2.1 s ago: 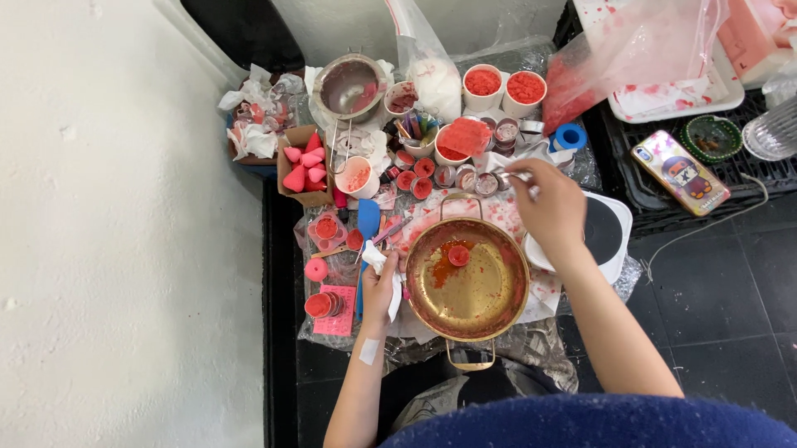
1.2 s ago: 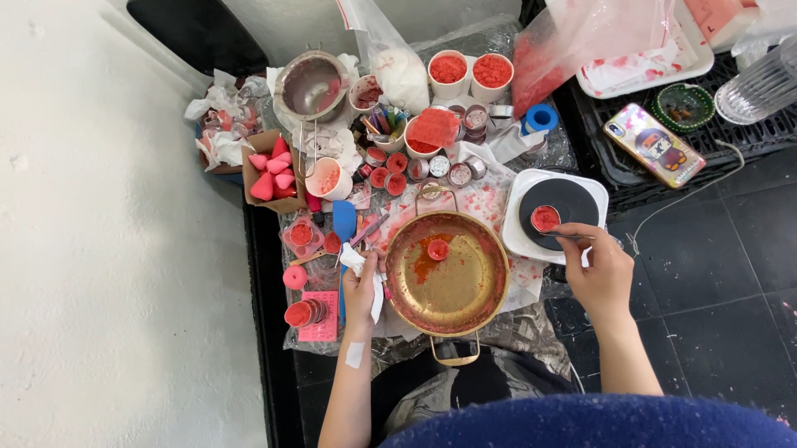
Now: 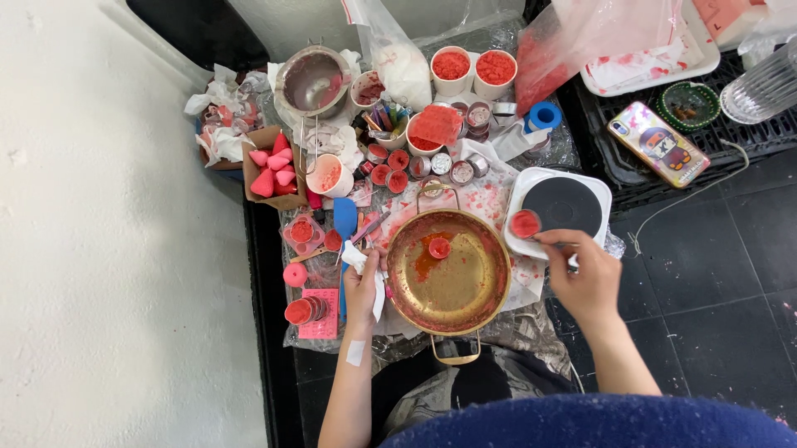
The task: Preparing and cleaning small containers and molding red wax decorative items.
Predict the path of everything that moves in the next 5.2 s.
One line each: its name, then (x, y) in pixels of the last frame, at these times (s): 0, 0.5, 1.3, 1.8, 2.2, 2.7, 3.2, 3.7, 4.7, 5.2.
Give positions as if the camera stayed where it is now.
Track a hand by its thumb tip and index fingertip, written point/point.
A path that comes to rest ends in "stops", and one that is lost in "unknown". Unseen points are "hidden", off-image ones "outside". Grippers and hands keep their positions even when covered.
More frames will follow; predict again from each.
white paper tissue: (360, 265) (361, 266) (360, 266) (360, 267) (360, 268) (361, 269) (361, 269) (362, 264) (300, 242) (299, 220)
metal tweezers: (549, 241) (451, 249) (458, 251) (453, 246) (453, 241) (453, 242) (453, 242) (475, 203) (426, 178) (381, 216)
small aluminum wax tin: (524, 224) (416, 258) (431, 250) (435, 241) (435, 237) (434, 239) (434, 238) (446, 198) (438, 159) (438, 159)
small aluminum wax tin: (301, 230) (301, 230) (301, 230) (301, 230) (301, 230) (301, 230) (301, 230) (301, 230) (301, 230) (345, 238)
left hand: (373, 253)/(384, 254) (373, 253)/(383, 254) (372, 254)/(382, 254) (373, 255)/(383, 255) (374, 256)/(383, 256) (374, 258)/(384, 257) (374, 258)/(384, 256) (377, 254)/(385, 254) (315, 233)/(305, 244) (315, 241)/(295, 226)
right hand: (548, 242)/(548, 237) (447, 255)/(445, 250) (464, 250)/(463, 252) (465, 243)/(460, 245) (465, 241)/(460, 244) (464, 243)/(460, 244) (466, 243)/(463, 244) (475, 206)/(474, 200) (424, 190)/(425, 183) (387, 231)/(386, 226)

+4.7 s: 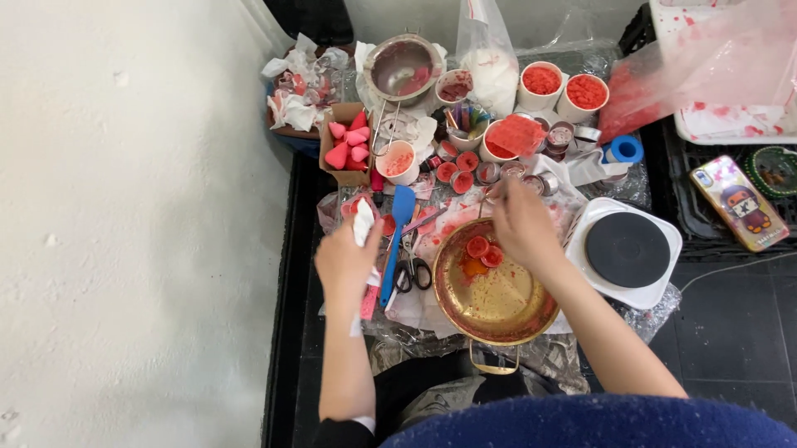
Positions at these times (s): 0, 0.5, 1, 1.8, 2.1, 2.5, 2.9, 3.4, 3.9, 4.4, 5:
white paper tissue: (362, 223) (359, 203) (423, 248) (452, 250) (453, 245) (474, 262) (471, 268) (405, 263) (323, 267) (357, 241) (391, 226)
metal tweezers: (503, 190) (448, 217) (474, 232) (519, 259) (513, 266) (586, 263) (673, 260) (590, 235) (512, 212) (440, 191) (471, 199)
small aluminum wax tin: (357, 207) (402, 227) (452, 250) (486, 261) (478, 264) (499, 253) (648, 262) (646, 252) stops
small aluminum wax tin: (387, 225) (387, 225) (387, 225) (387, 225) (387, 225) (387, 225) (387, 225) (387, 225) (385, 231) (416, 208) (440, 215)
left hand: (380, 218)/(365, 226) (371, 225)/(356, 206) (437, 252)/(443, 244) (435, 247)/(446, 233) (453, 264)/(457, 246) (464, 275)/(466, 265) (442, 272)/(448, 260) (391, 268)/(391, 251) (323, 272)/(316, 257) (354, 246)/(349, 235) (385, 233)/(377, 224)
right hand: (498, 202)/(501, 195) (451, 233)/(451, 228) (459, 275)/(491, 259) (486, 279)/(514, 260) (476, 280)/(509, 265) (497, 271)/(532, 260) (637, 280)/(668, 262) (472, 236)/(477, 225) (385, 237)/(387, 219) (420, 218)/(418, 199) (455, 230)/(471, 209)

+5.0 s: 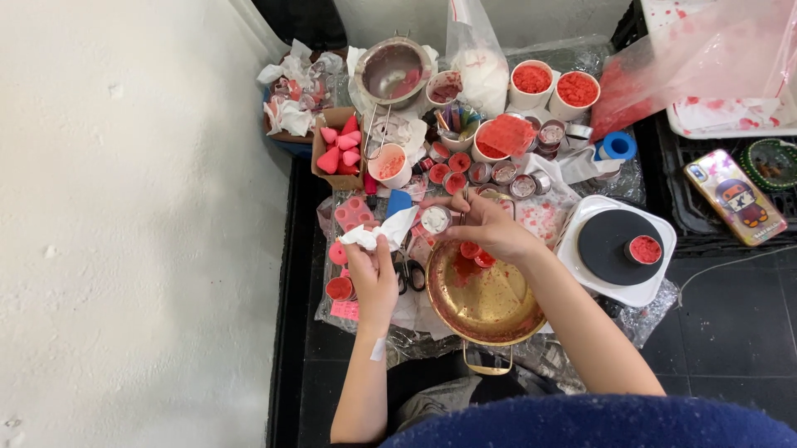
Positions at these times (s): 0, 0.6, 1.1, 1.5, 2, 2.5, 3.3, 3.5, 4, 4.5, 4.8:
white paper tissue: (380, 233) (393, 224) (405, 220) (423, 212) stops
metal tweezers: (466, 202) (472, 205) (464, 206) (466, 206) (475, 220) (464, 219) (444, 217) (458, 214) stops
small aluminum wax tin: (435, 219) (441, 214) (438, 215) (440, 216) (447, 236) (424, 232) (438, 237) (455, 253) (482, 256) (488, 260) (478, 266)
left hand: (382, 238)/(374, 229) (400, 240)/(385, 220) (398, 227)/(389, 217) (389, 215)/(364, 202) (443, 250)/(437, 218) (435, 248)/(420, 229) (444, 248)/(429, 222) (467, 261)/(451, 238) (488, 268)/(478, 240) (486, 276)/(475, 245) (479, 280)/(465, 254)
right hand: (450, 233)/(467, 212) (449, 227)/(449, 208) (440, 221)/(449, 215) (447, 219)/(458, 218) (459, 238)/(454, 238) (487, 250)/(499, 239) (453, 229)/(452, 210) (459, 255)/(456, 230) (484, 249)/(480, 241) (495, 246)/(489, 242) (513, 235)/(507, 232)

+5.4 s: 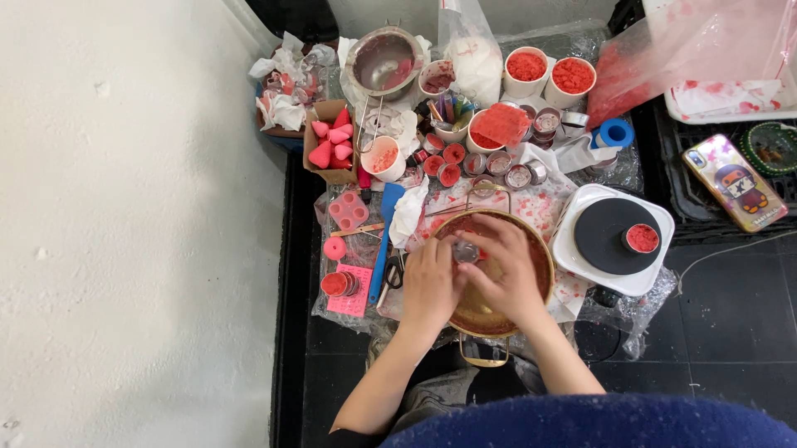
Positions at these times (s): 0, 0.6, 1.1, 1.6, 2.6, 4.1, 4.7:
right hand: (466, 263)/(467, 235) (507, 238)/(499, 222) (472, 264)/(467, 249) (490, 249)/(487, 231) (479, 268)/(478, 257) (477, 269)/(477, 259) (489, 260)/(490, 247)

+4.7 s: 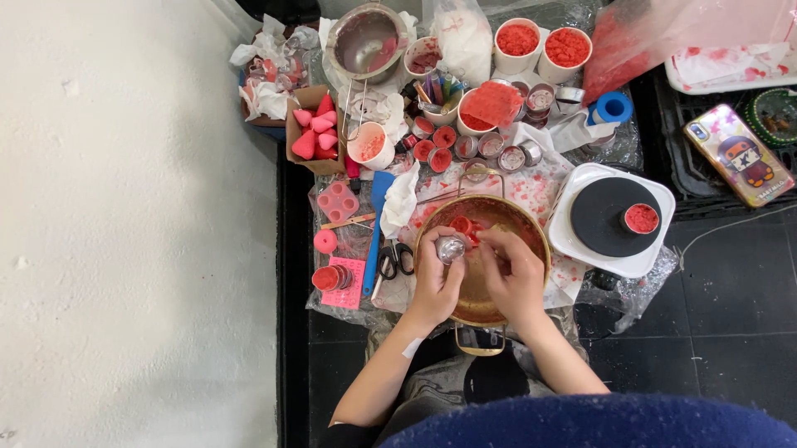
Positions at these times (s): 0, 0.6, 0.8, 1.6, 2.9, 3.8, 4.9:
right hand: (483, 247)/(484, 233) (467, 261)/(472, 249) (470, 257)/(471, 247) (470, 258)/(481, 254) (469, 254)/(466, 246) (464, 259)/(461, 249) (470, 254)/(466, 246)

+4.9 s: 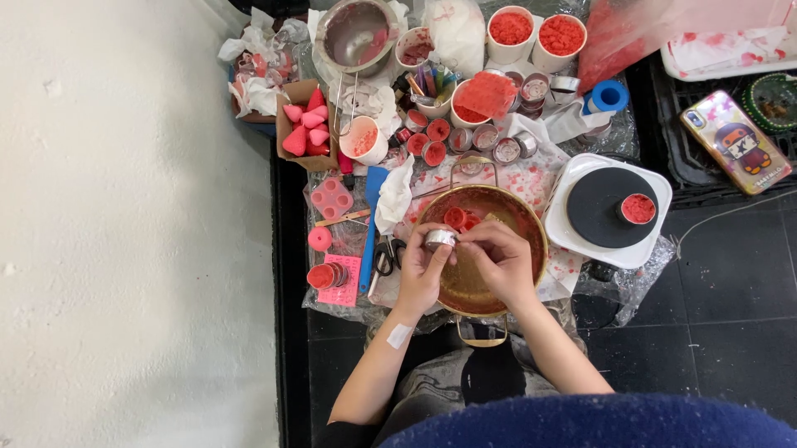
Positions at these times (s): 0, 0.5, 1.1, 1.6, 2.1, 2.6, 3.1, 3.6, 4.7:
left hand: (448, 247)/(446, 232) (450, 248)/(441, 233) (449, 249)/(438, 234) (451, 249)/(442, 236) (448, 252)/(428, 247) (451, 254)/(435, 248) stops

